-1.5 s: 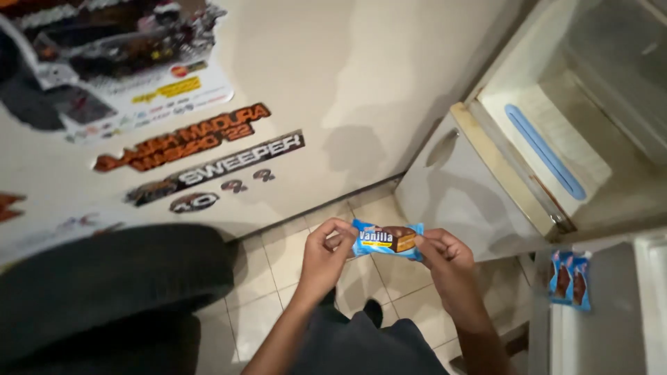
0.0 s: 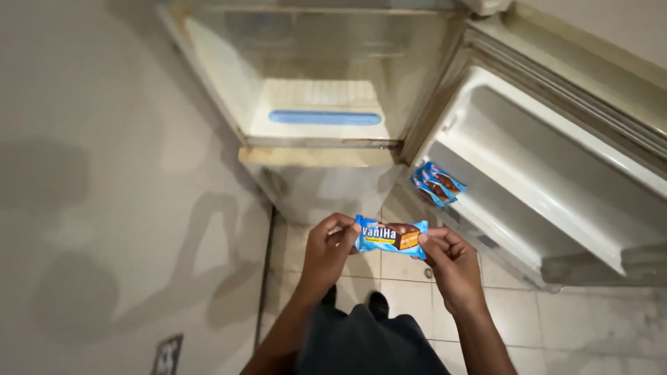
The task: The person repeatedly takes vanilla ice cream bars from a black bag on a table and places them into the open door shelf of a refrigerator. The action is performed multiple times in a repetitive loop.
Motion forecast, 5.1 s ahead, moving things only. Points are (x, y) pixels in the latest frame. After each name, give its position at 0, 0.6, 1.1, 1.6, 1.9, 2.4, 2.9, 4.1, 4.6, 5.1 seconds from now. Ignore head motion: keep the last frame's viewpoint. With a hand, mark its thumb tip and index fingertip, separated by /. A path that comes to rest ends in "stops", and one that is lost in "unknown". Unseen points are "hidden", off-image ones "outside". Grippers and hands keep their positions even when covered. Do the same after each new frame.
blue-wrapped vanilla ice cream bar: (391, 236) (446, 247) (550, 286) (572, 284) (568, 264) (578, 237) (584, 217) (556, 200) (551, 201) (548, 202)
left hand: (357, 231)/(357, 228) (416, 229)/(415, 228) (519, 262)/(515, 261) (544, 257)/(538, 255) (540, 237)/(533, 233) (547, 219)/(561, 203) (557, 208)/(560, 198) (528, 194)/(529, 191) (525, 195)/(527, 192) (522, 192)/(519, 192)
right hand: (424, 240)/(419, 237) (477, 267)/(473, 262) (581, 311)/(573, 307) (598, 310)/(591, 305) (594, 284)/(593, 283) (584, 254)/(605, 246) (592, 234)/(603, 227) (574, 214)/(578, 208) (567, 217)/(574, 213) (566, 214)/(578, 216)

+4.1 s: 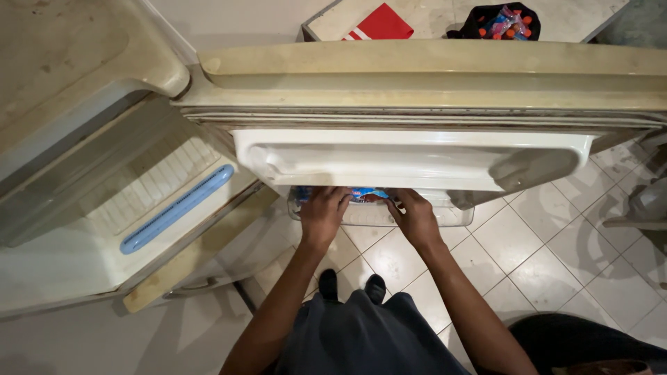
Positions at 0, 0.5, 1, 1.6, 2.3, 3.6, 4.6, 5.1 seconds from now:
left hand: (349, 197)/(347, 194) (349, 197)/(348, 194) (347, 193)/(344, 194) (346, 192)/(345, 193) (345, 195)/(343, 192) (343, 196)/(336, 203) (347, 221)/(346, 209) (340, 279)/(332, 257)
right hand: (387, 201)/(387, 192) (387, 200)/(392, 192) (387, 197)/(397, 190) (386, 198)/(397, 190) (385, 203)/(394, 193) (382, 203)/(387, 199) (383, 221)/(391, 207) (384, 278)/(388, 251)

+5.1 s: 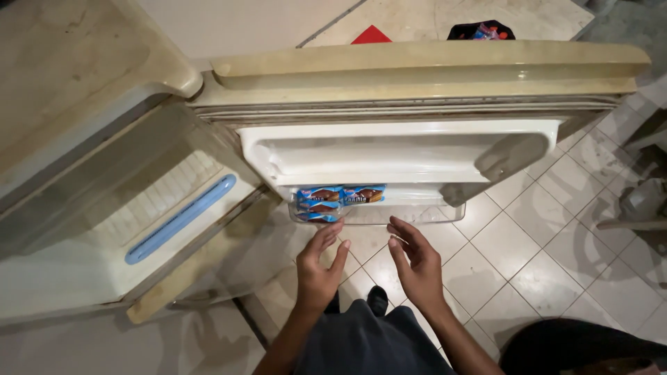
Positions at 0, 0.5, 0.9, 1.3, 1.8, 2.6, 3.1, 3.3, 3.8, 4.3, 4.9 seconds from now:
left hand: (349, 247)/(341, 226) (348, 259)/(345, 237) (368, 278)/(370, 255) (439, 304)/(442, 280) (522, 341)/(530, 320) outside outside outside outside outside outside
right hand: (390, 244)/(392, 221) (388, 264)/(392, 239) (415, 288)/(421, 262) (484, 327)/(496, 302) outside/(590, 369) outside outside outside outside outside outside

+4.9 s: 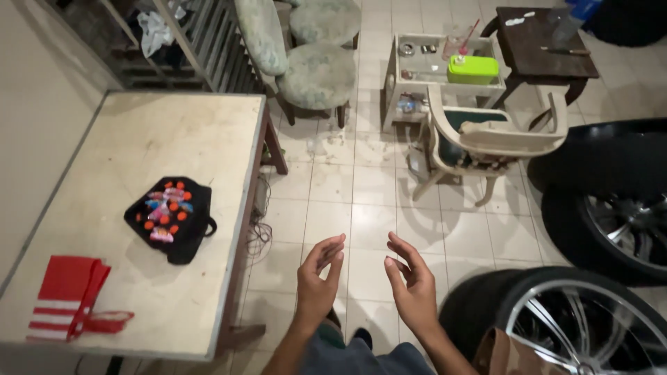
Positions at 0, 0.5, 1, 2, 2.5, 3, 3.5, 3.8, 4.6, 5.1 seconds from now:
left hand: (342, 258)/(341, 240) (319, 158)/(320, 146) (300, 103)/(300, 94) (185, 89)/(177, 84) (158, 80)/(148, 77) (142, 100)/(128, 101) (96, 147)/(86, 150) (66, 164)/(56, 165) (60, 182)/(54, 178) (95, 188)/(92, 183)
right hand: (385, 265)/(390, 237) (353, 169)/(360, 150) (331, 109)/(335, 93) (216, 70)/(207, 56) (184, 57)/(172, 51) (164, 78)/(148, 75) (118, 117)/(101, 116) (91, 133)/(79, 133) (73, 155)/(65, 153) (100, 180)/(98, 179)

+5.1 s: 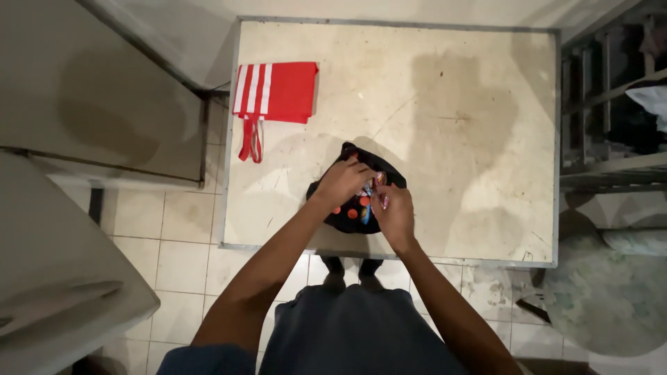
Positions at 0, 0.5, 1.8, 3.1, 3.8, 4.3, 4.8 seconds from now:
blue-wrapped vanilla ice cream bar: hidden hidden (376, 173) (380, 202) (377, 195) (375, 199) (375, 206)
left hand: (367, 179)/(374, 175) (366, 186)/(374, 178) (367, 181)/(374, 177) (354, 201)/(361, 198) (350, 201)/(349, 200) (344, 214)/(342, 216) (339, 221)/(336, 223)
right hand: (372, 197)/(375, 192) (372, 195)/(374, 191) (398, 190)/(400, 183) (408, 204)/(405, 189) (399, 220)/(401, 205) (406, 220)/(406, 221) (402, 224)/(401, 227)

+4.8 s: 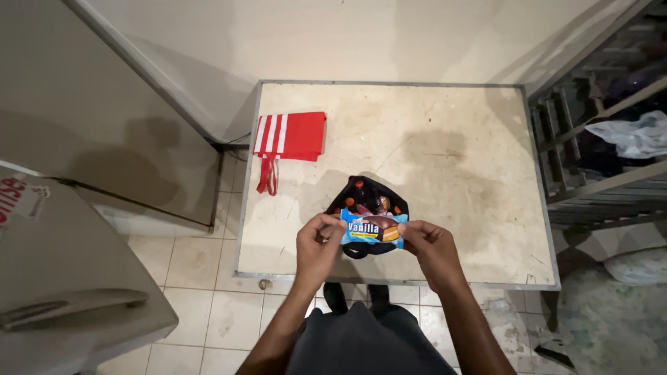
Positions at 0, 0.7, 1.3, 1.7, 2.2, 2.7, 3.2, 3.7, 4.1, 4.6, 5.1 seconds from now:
blue-wrapped vanilla ice cream bar: (373, 229) (348, 258) (249, 374) outside outside outside outside outside outside outside outside
left hand: (343, 227)/(340, 229) (319, 266)/(317, 271) outside outside outside outside outside outside outside outside outside
right hand: (397, 228)/(397, 231) (372, 244)/(371, 243) (271, 343)/(272, 335) outside outside outside outside outside outside outside outside

